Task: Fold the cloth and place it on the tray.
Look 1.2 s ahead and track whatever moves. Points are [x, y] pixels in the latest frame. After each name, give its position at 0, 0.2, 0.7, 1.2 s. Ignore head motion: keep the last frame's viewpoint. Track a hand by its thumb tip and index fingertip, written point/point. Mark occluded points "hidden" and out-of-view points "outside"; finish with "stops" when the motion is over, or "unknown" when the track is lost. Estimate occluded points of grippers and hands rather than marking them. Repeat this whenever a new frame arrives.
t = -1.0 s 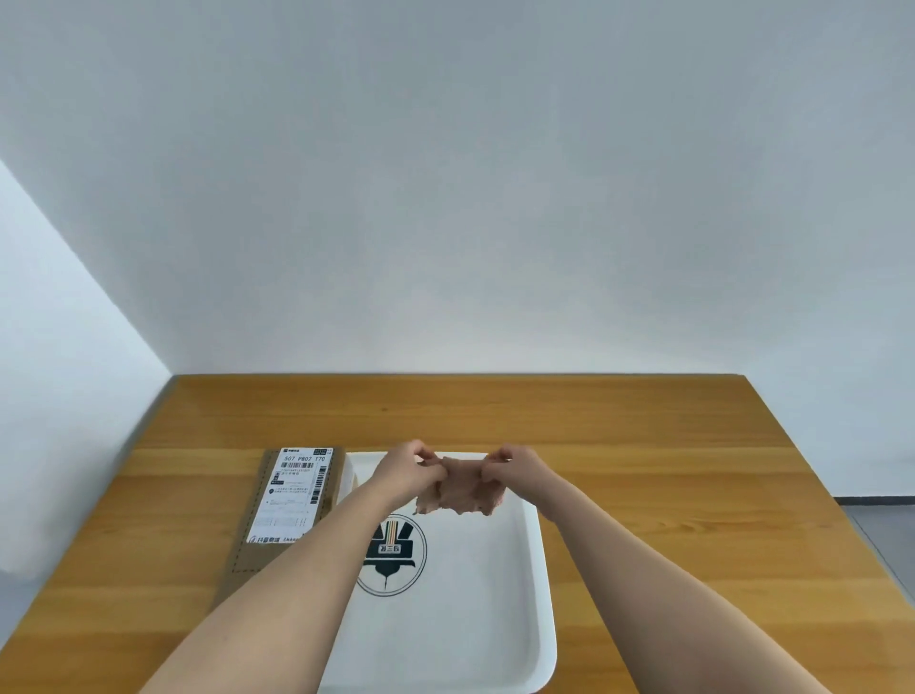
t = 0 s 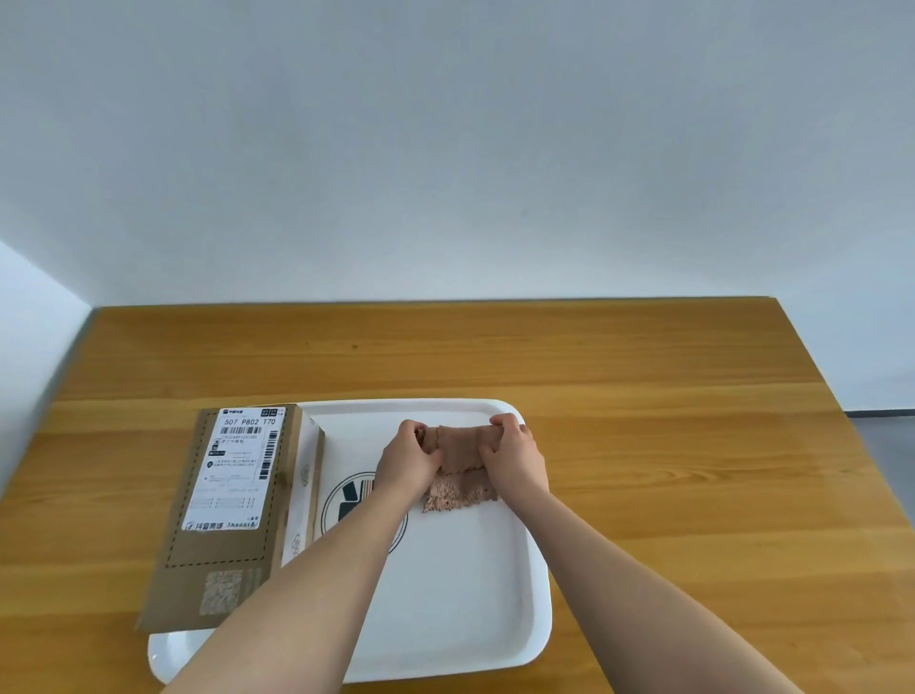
left hand: [436, 451]/[427, 434] [432, 445]/[423, 428] [436, 444]/[418, 411] [441, 482]/[439, 451]
right hand: [490, 439]/[494, 418] [489, 435]/[493, 414] [494, 446]/[486, 419] [494, 464]/[486, 440]

